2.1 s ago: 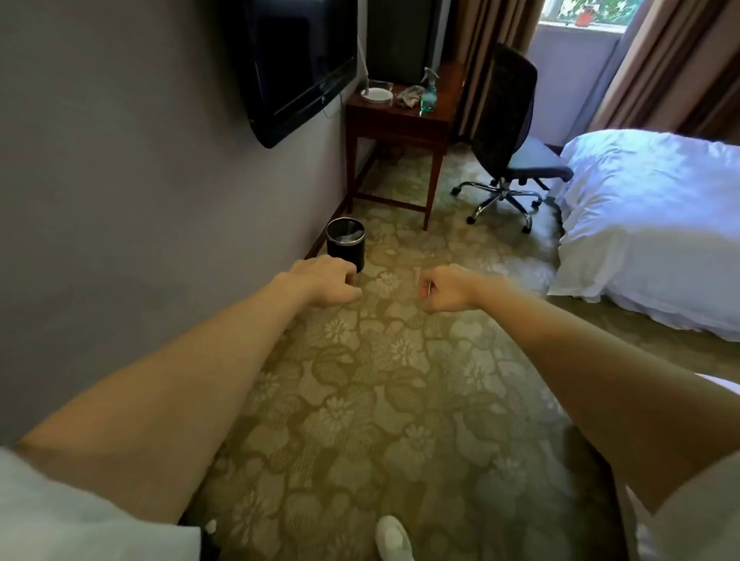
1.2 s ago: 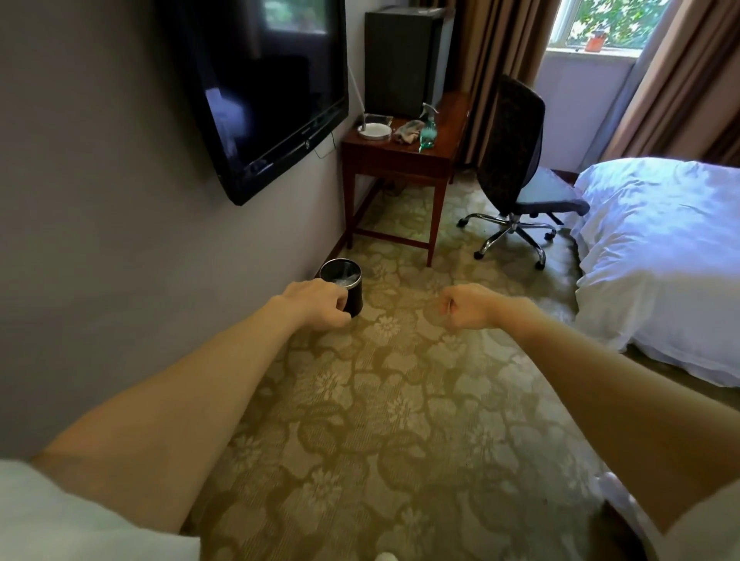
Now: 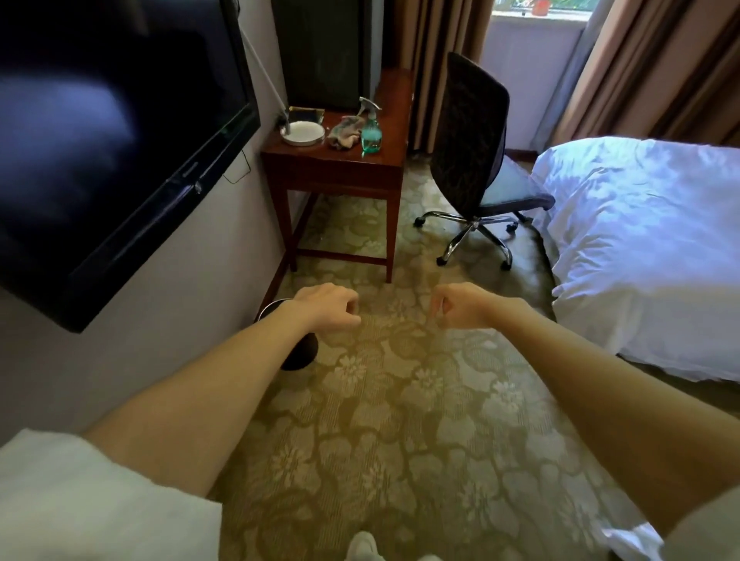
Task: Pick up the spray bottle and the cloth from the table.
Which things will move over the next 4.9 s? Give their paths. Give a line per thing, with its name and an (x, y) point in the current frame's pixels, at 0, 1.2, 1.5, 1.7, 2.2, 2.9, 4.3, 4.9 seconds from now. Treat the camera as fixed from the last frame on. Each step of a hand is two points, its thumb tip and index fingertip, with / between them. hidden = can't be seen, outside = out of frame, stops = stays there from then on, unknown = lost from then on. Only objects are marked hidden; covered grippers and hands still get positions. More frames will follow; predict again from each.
pink and blue-grey cloth: (346, 132) (346, 132) (346, 132) (346, 132) (346, 132) (346, 132) (349, 134) (378, 127)
left hand: (359, 317)/(353, 314) (418, 187)/(412, 190) (411, 183)/(405, 185) (409, 171)/(404, 174) (395, 135)/(390, 136) (379, 118)/(367, 114) (361, 116)/(346, 118) (371, 117)/(363, 113)
right hand: (442, 321)/(432, 310) (473, 183)/(474, 179) (464, 177)/(460, 174) (455, 168)/(455, 164) (437, 131)/(432, 128) (412, 108)/(406, 103) (352, 137)/(338, 133) (384, 128)/(375, 121)

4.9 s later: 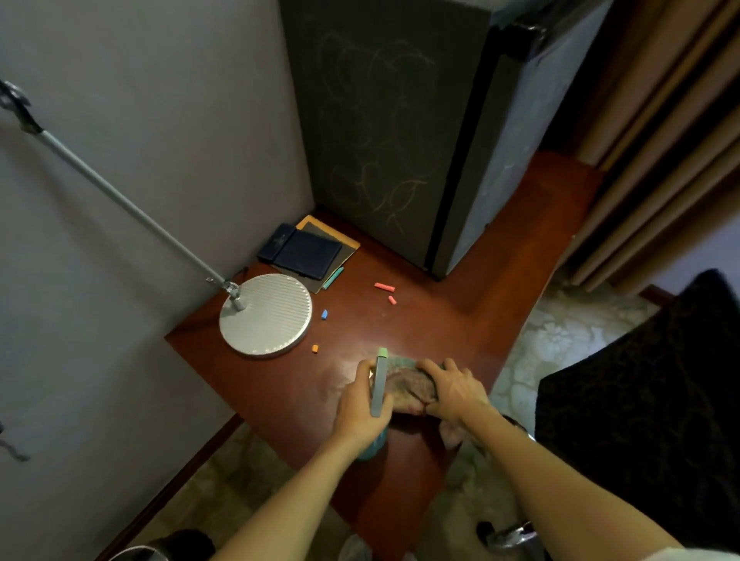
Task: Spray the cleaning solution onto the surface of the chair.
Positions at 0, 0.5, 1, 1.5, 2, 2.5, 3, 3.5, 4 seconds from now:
teal spray bottle: (373, 430) (438, 484) outside outside outside outside outside outside outside
pink and blue-grey cloth: (414, 389) (516, 449) outside outside outside outside outside outside outside
left hand: (387, 393)/(380, 364) (483, 450)/(477, 420) outside/(587, 550) outside outside outside outside outside outside
right hand: (423, 407)/(417, 363) (525, 479)/(537, 424) outside outside outside outside outside outside outside

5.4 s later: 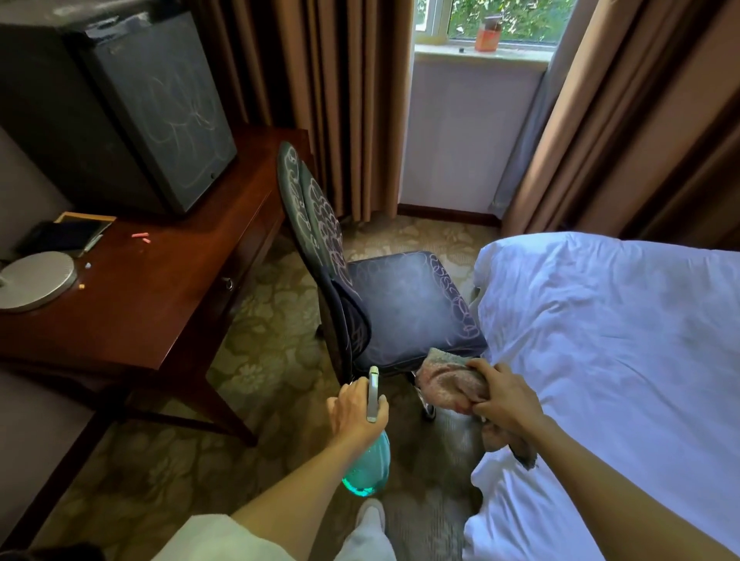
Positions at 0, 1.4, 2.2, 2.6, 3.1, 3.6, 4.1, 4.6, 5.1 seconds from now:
teal spray bottle: (368, 462) (440, 374) (485, 415) (492, 411) (495, 394) (480, 408) (457, 413) (395, 414) (299, 445)
pink and blue-grey cloth: (452, 384) (460, 292) (524, 310) (541, 313) (533, 308) (525, 308) (507, 319) (439, 329) (320, 372)
left hand: (383, 391)/(376, 393) (423, 318)/(414, 330) (483, 355)/(475, 359) (501, 358)/(496, 360) (492, 339)/(488, 344) (486, 350)/(479, 352) (468, 363)/(457, 356) (401, 367)/(391, 355) (291, 399)/(276, 388)
right hand: (465, 401)/(467, 360) (477, 305)/(459, 276) (539, 320)/(523, 297) (557, 323)/(542, 299) (547, 317)/(534, 294) (537, 317)/(526, 294) (517, 330)/(509, 304) (450, 341)/(441, 312) (338, 375)/(320, 347)

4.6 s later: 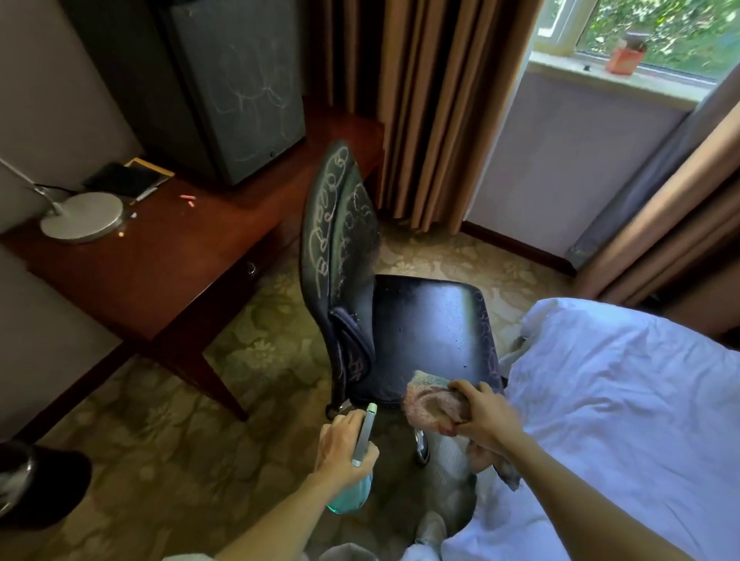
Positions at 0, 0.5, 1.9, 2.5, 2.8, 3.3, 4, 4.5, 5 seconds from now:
teal spray bottle: (353, 486) (248, 478) (145, 277) (146, 289) (141, 286) stops
pink and blue-grey cloth: (437, 405) (287, 409) (171, 247) (171, 255) (166, 256) (162, 265) (176, 298) (269, 399) (396, 413)
left hand: (375, 437)/(370, 416) (242, 432)/(236, 411) (118, 226)/(109, 237) (130, 254)/(105, 247) (124, 266)/(94, 242) (110, 292)/(89, 266) (132, 314)/(114, 288) (265, 419)/(255, 365) (380, 429)/(384, 394)
right hand: (444, 426)/(447, 383) (302, 420)/(296, 380) (189, 250)/(177, 230) (188, 261)/(180, 238) (182, 262)/(176, 238) (175, 275)/(175, 247) (186, 311)/(193, 277) (272, 416)/(274, 368) (395, 430)/(404, 384)

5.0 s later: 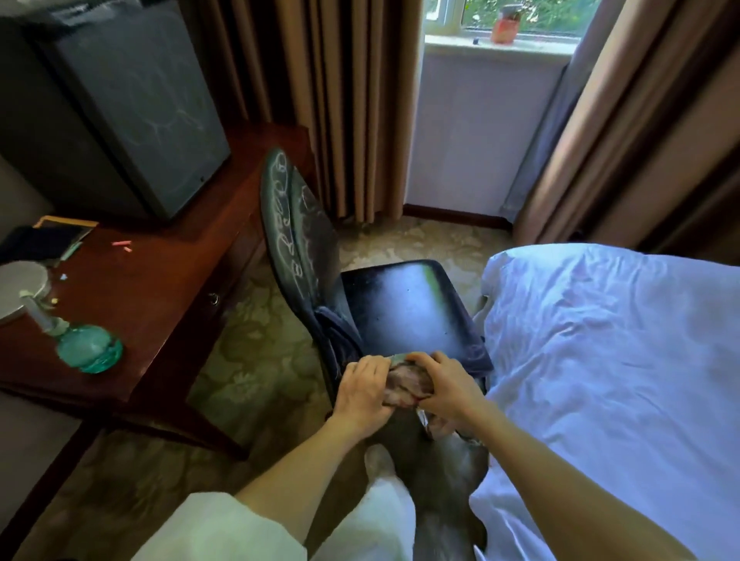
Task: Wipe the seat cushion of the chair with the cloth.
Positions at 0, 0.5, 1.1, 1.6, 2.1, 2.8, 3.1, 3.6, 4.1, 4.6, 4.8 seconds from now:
pink and blue-grey cloth: (407, 383) (442, 307) (436, 280) (434, 274) (417, 304) (411, 335) (407, 328) (406, 324) (405, 317) (401, 309) (400, 307)
black swivel office chair: (361, 307) (361, 307) (361, 307) (361, 307) (361, 307) (361, 307) (361, 307) (361, 307) (361, 305) (361, 318) (363, 325)
left hand: (397, 403)/(390, 371) (433, 316)/(428, 301) (426, 288)/(422, 274) (429, 282)/(418, 270) (410, 311)/(404, 298) (427, 361)/(411, 343) (416, 345)/(402, 331) (420, 342)/(406, 330) (418, 334)/(405, 322) (411, 323)/(399, 313) (411, 320)/(398, 311)
right hand: (411, 398)/(407, 356) (444, 315)/(436, 287) (447, 287)/(431, 265) (447, 275)/(426, 263) (430, 308)/(412, 296) (429, 341)/(416, 332) (425, 331)/(412, 322) (423, 326)/(410, 317) (419, 318)/(408, 310) (413, 306)/(401, 303) (411, 303)/(398, 301)

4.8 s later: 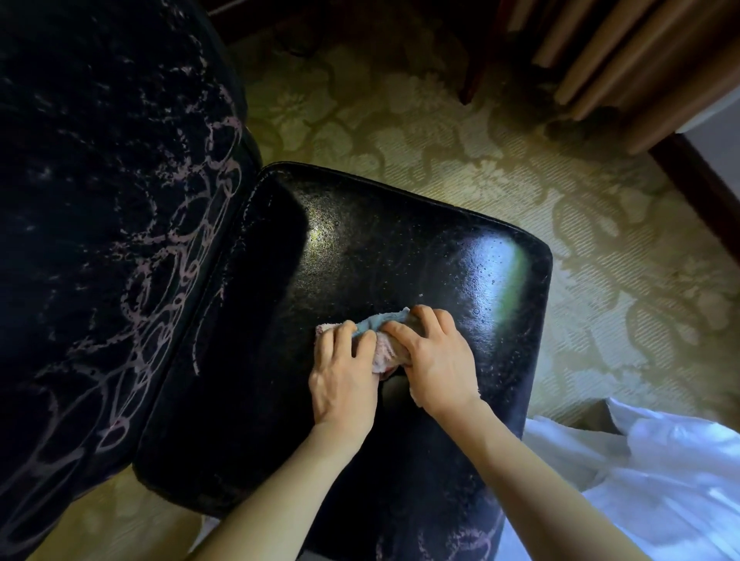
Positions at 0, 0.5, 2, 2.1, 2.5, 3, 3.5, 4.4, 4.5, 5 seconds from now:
pink and blue-grey cloth: (380, 342) (381, 329) (361, 511) (363, 510) (370, 496) (310, 365) (283, 225) (260, 398) (260, 445) (272, 557)
black swivel office chair: (222, 322) (209, 356) (206, 349) stops
left hand: (372, 385)/(367, 346) (379, 370)/(368, 338) (343, 526)/(337, 491) (344, 523)/(339, 489) (353, 515)/(345, 474) (291, 385)/(281, 347) (259, 237)/(255, 219) (237, 410)/(230, 384) (239, 456)/(229, 424) outside/(261, 550)
right hand: (406, 359)/(390, 329) (408, 345)/(381, 309) (384, 525)/(366, 489) (386, 522)/(368, 485) (397, 503)/(376, 467) (341, 375)/(311, 342) (308, 233)/(285, 209) (292, 412)/(258, 384) (297, 458)/(259, 431) outside/(265, 546)

